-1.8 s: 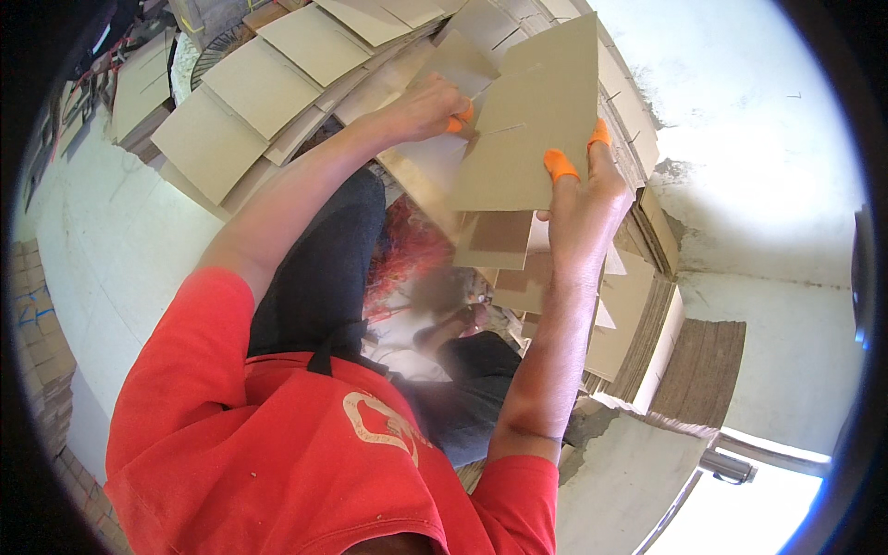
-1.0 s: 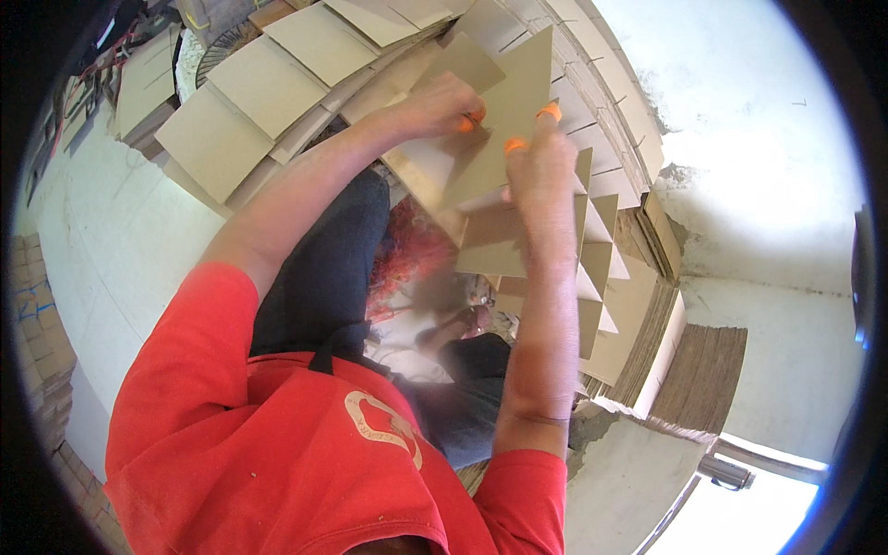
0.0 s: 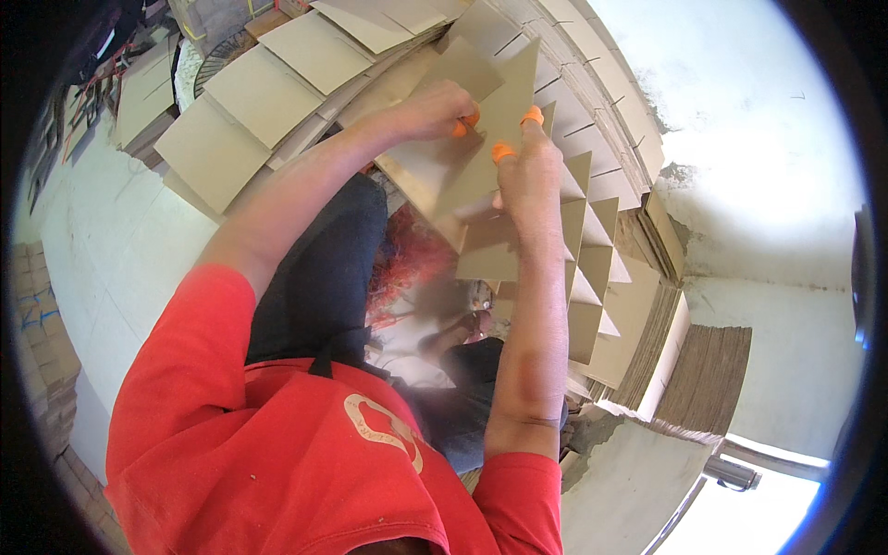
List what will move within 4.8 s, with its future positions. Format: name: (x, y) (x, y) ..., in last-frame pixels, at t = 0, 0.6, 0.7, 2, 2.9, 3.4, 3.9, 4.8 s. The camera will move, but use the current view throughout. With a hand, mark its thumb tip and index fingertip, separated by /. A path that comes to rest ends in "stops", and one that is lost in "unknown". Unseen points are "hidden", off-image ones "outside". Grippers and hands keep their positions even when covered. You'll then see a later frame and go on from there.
cardboard partition grid: (506, 229) (508, 231) (507, 231) (506, 201) (447, 65) (322, 43) (342, 57) (344, 56)
left hand: (460, 128)/(464, 123) (461, 129)/(466, 122) (460, 130)/(466, 123) (473, 144)/(539, 124) (452, 45)/(496, 27) (320, 61)/(332, 32) (341, 106)/(331, 81) (375, 165)/(380, 144)
right hand: (513, 146)/(522, 113) (507, 145)/(518, 117) (508, 147)/(519, 119) (559, 245)/(577, 240) (636, 336)/(678, 338) (588, 345)/(630, 348) (606, 354)/(643, 352) (571, 348)/(612, 339)

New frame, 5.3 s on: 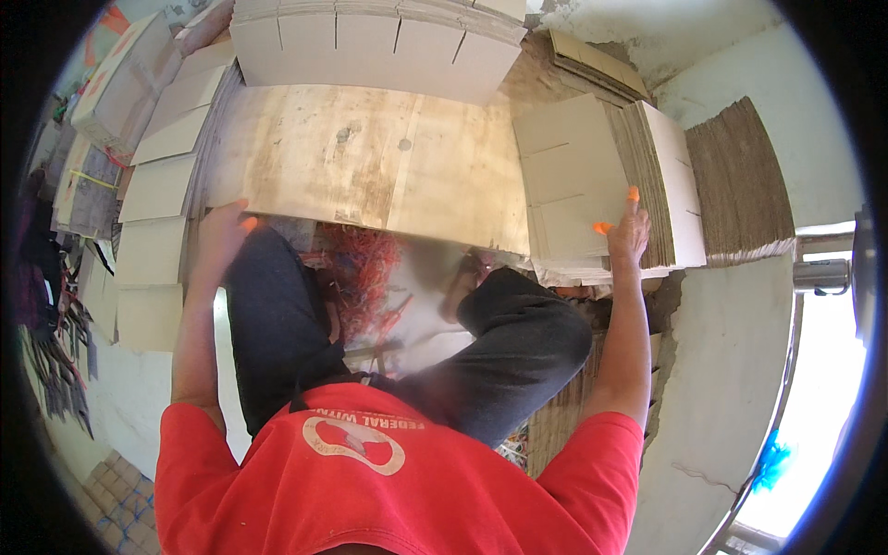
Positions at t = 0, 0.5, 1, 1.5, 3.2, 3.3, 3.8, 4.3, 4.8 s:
short slotted cardboard divider: (572, 178) (562, 76) (531, 29) (531, 26) (501, 66) (503, 67) (499, 69) (531, 51) (526, 46)
long slotted cardboard strip: hidden (368, 48) (368, 48) (369, 45) (361, 101) (361, 102) (360, 104) (408, 123) (417, 129)
left hand: (253, 222)/(246, 202) (348, 95)/(341, 78) (414, 35)/(427, 16) (421, 35)/(427, 31) (458, 92)/(454, 95) (461, 94)/(458, 98) (460, 127)/(463, 120) (429, 48)/(433, 20) (421, 32)/(435, 22)
right hand: (606, 223)/(634, 190) (609, 134)/(636, 106) (564, 111)/(600, 83) (565, 107)/(600, 79) (527, 148)/(537, 102) (524, 152)/(531, 106) (512, 139)/(528, 101) (531, 137)/(561, 107) (530, 139)/(556, 109)

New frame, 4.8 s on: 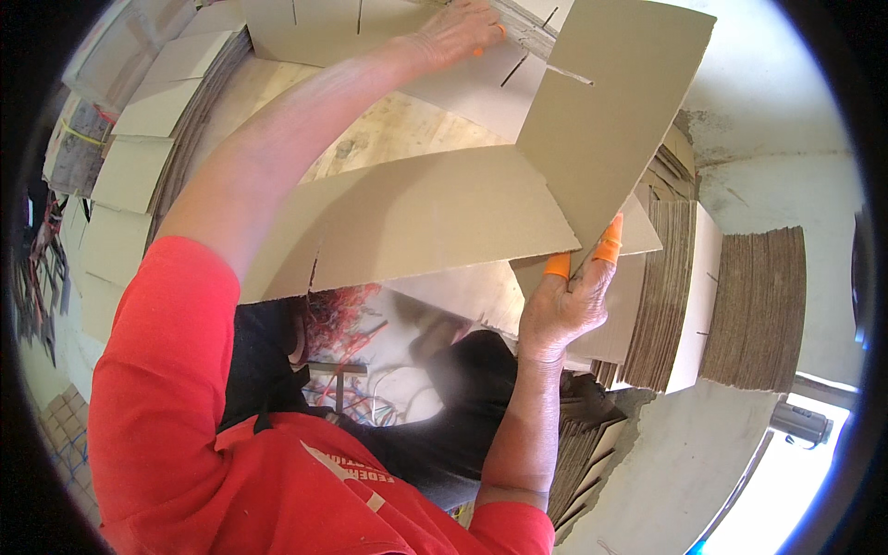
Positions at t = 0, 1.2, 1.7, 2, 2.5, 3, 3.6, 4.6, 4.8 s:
short slotted cardboard divider: (610, 128) (603, 172) (582, 291) (527, 301) (481, 400) stops
long slotted cardboard strip: (423, 215) (404, 249) (392, 307) (373, 267) (367, 270) (349, 253) (350, 237) stops
long slotted cardboard strip: (388, 28) (364, 62) (403, 111) (394, 129) (385, 130) stops
short slotted cardboard divider: (617, 298) (617, 298) (617, 298) (617, 298) (617, 298) (640, 291) (540, 361) (507, 265) (498, 242)
left hand: (474, 42)/(494, 35) (492, 74)/(503, 78) (500, 142)/(503, 134) (474, 172)/(492, 150) (350, 210)/(371, 143) (319, 224)/(329, 200) (369, 219)/(382, 198) (377, 212)/(391, 198) (376, 210)/(392, 198)
right hand: (565, 239)/(612, 217) (560, 280)/(608, 223) (549, 322)/(606, 273) (518, 290)/(538, 248) (582, 313)/(634, 297) (649, 321)/(664, 326) (622, 343)/(692, 273) (587, 301)/(646, 215) (580, 288)/(627, 205)

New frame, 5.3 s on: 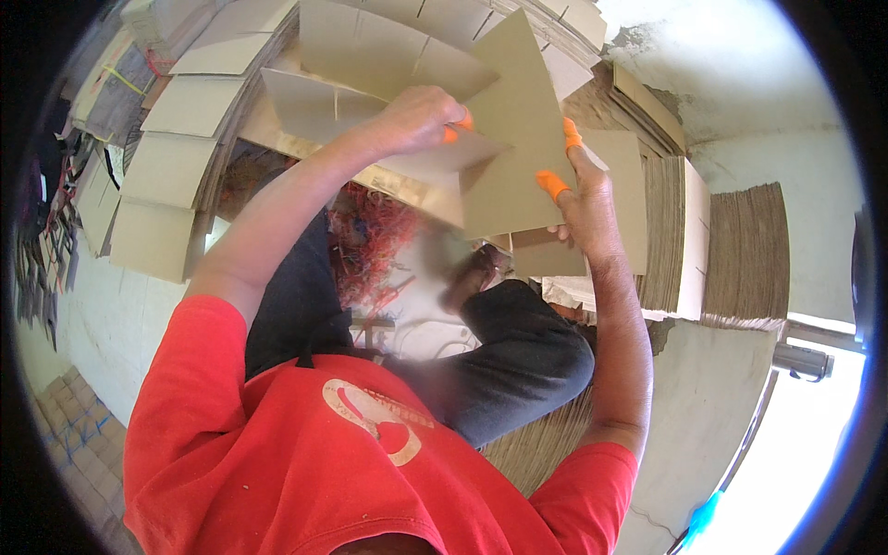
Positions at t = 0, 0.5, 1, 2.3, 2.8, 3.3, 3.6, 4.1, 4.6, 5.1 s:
long slotted cardboard strip: (416, 150) (441, 163) (450, 166) (430, 161) (407, 157) (407, 150) (406, 149) (405, 142) (397, 143) (406, 144)
short slotted cardboard divider: (511, 136) (506, 156) stops
short slotted cardboard divider: (617, 194) (617, 194) (610, 195) (722, 163) (489, 95) (490, 85) (470, 97) (450, 101) (448, 103) (435, 120)
left hand: (450, 134)/(462, 127) (445, 151)/(454, 137) (435, 147)/(442, 135) (383, 133)/(388, 114) (391, 126)/(397, 117) (396, 121)/(403, 109) (396, 120)/(402, 108) stops
right hand: (544, 181)/(563, 131) (544, 197)/(562, 170) (612, 261)/(652, 245) (725, 251)/(748, 234) (553, 159)/(593, 108) (559, 159)/(587, 94) (523, 153)/(540, 106) (486, 154)/(492, 99) (485, 150)/(501, 104) (461, 188)/(453, 156)

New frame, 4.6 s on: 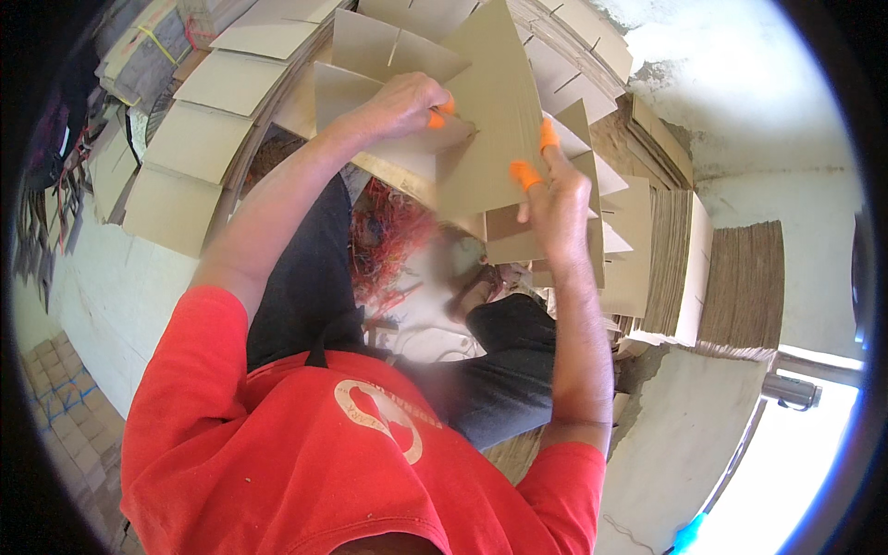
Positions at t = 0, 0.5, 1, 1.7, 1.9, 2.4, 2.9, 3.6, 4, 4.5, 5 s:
long slotted cardboard strip: (433, 150) (442, 152) (479, 168) (471, 167) (476, 167) (475, 167) (474, 168) (433, 144) (393, 144) (381, 142) (382, 141)
short slotted cardboard divider: (488, 118) (472, 133) (461, 146) stops
short slotted cardboard divider: (627, 247) (627, 247) (627, 247) (627, 247) (627, 247) (627, 247) (632, 251) (651, 130) (447, 53) (421, 51) (413, 49)
left hand: (438, 121)/(443, 111) (438, 123)/(441, 112) (428, 127)/(433, 116) (418, 129)/(424, 118) (422, 127)/(427, 117) (420, 124)/(423, 113) (422, 122)/(424, 110) (350, 95)/(359, 61) (354, 101)/(358, 89) (361, 96)/(364, 87) (362, 96)/(364, 87)
right hand: (519, 167)/(538, 125) (490, 200)/(486, 169) (642, 264)/(677, 258) (623, 295)/(656, 273) (618, 305)/(649, 288) (613, 304)/(653, 305) (615, 305)/(625, 303) (699, 218)/(747, 197) (522, 93)/(563, 46) (489, 79)/(529, 34) (488, 84)/(525, 36)

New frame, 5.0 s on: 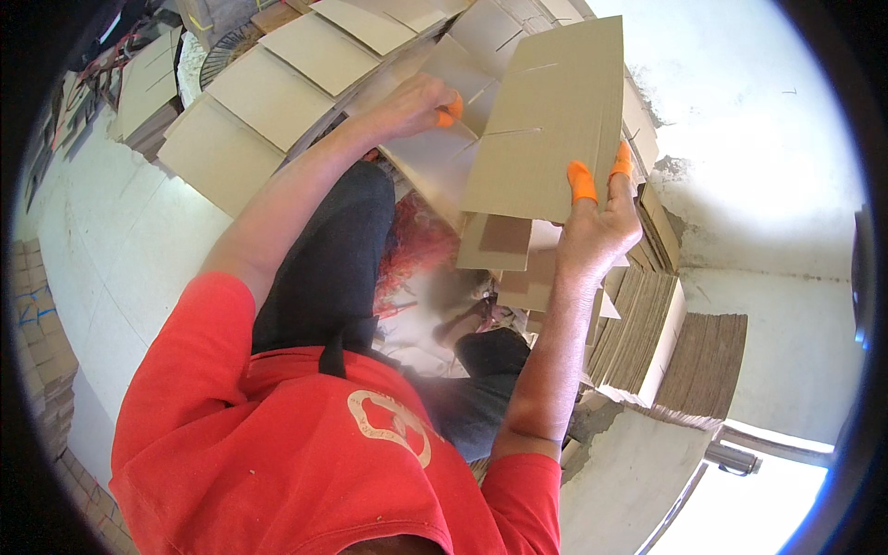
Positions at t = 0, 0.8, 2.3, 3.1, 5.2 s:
long slotted cardboard strip: (451, 169) (437, 173) (562, 213) (340, 54) (418, 66)
short slotted cardboard divider: (548, 122) (513, 128) hidden hidden hidden
bunch of slotted cardboard dividers: hidden hidden (607, 296) (607, 296) (597, 256)
left hand: (447, 122)/(452, 114) (444, 124)/(449, 117) (502, 111)/(526, 112) (322, 67)/(321, 65) (509, 261)/(516, 237)
right hand: (585, 170)/(623, 145) (536, 163)/(567, 135) (552, 232)/(557, 224) (546, 325)/(549, 313) (588, 338)/(593, 332)

